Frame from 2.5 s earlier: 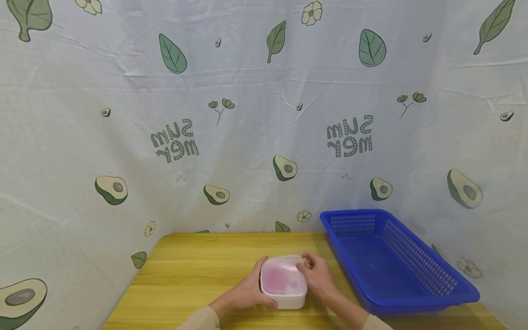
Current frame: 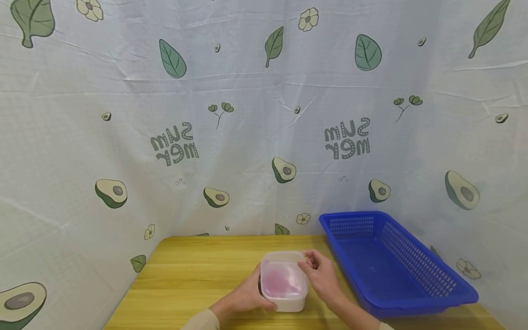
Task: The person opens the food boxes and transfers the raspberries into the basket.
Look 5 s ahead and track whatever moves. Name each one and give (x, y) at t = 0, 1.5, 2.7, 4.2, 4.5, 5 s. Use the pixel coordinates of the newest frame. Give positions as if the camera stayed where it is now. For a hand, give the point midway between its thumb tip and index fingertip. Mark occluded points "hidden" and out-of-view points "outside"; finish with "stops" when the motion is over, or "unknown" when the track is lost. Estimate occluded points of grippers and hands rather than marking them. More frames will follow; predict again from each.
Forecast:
translucent plastic lid: (284, 274) (295, 275) (287, 252) (277, 253) stops
right hand: (309, 262) (317, 259) (311, 241) (299, 252) (300, 256) (302, 259)

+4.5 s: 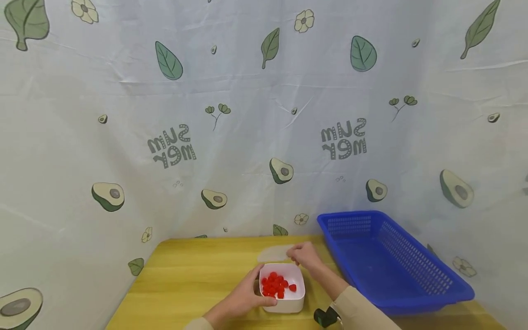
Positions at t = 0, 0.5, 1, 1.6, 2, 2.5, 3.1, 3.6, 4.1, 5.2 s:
right hand: (298, 257) (300, 259) (302, 267) (303, 264) (303, 262) (301, 261) (300, 258) (298, 260) (297, 262) (286, 260)

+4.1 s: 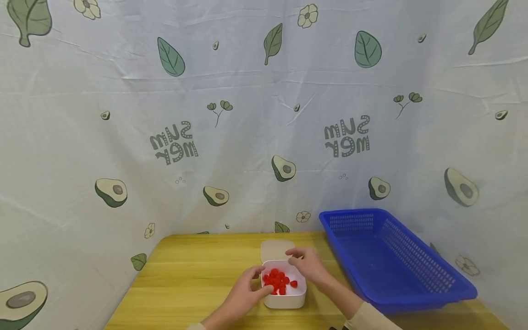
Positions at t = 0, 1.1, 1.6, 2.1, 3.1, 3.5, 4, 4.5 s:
right hand: (298, 260) (288, 258) (280, 265) (278, 271) (276, 281) stops

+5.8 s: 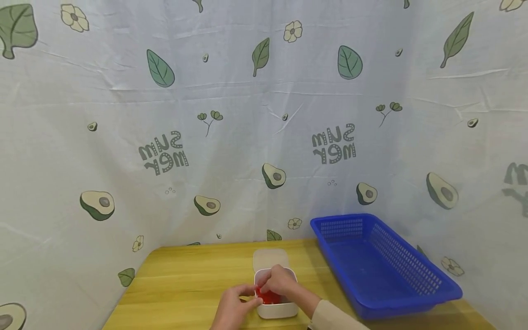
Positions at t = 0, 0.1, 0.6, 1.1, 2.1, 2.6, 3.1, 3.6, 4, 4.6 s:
red raspberry: hidden hidden hidden hidden (261, 284) (263, 280) (266, 274) (273, 262) (279, 254) (292, 239)
right hand: (269, 291) (269, 291) (269, 291) (268, 290) (271, 285) (272, 280) (276, 274) (283, 263) (288, 256) (302, 238)

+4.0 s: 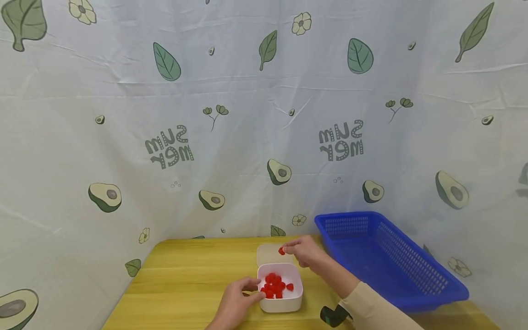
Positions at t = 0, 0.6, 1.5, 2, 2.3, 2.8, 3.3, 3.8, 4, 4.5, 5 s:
red raspberry: (282, 251) (295, 236) (326, 221) (342, 222) (348, 227) (358, 237) (365, 250) (362, 254) stops
right hand: (292, 253) (306, 236) (337, 221) (355, 225) (368, 229) (377, 237) (384, 250) (384, 252) (382, 252) (370, 239) (347, 231)

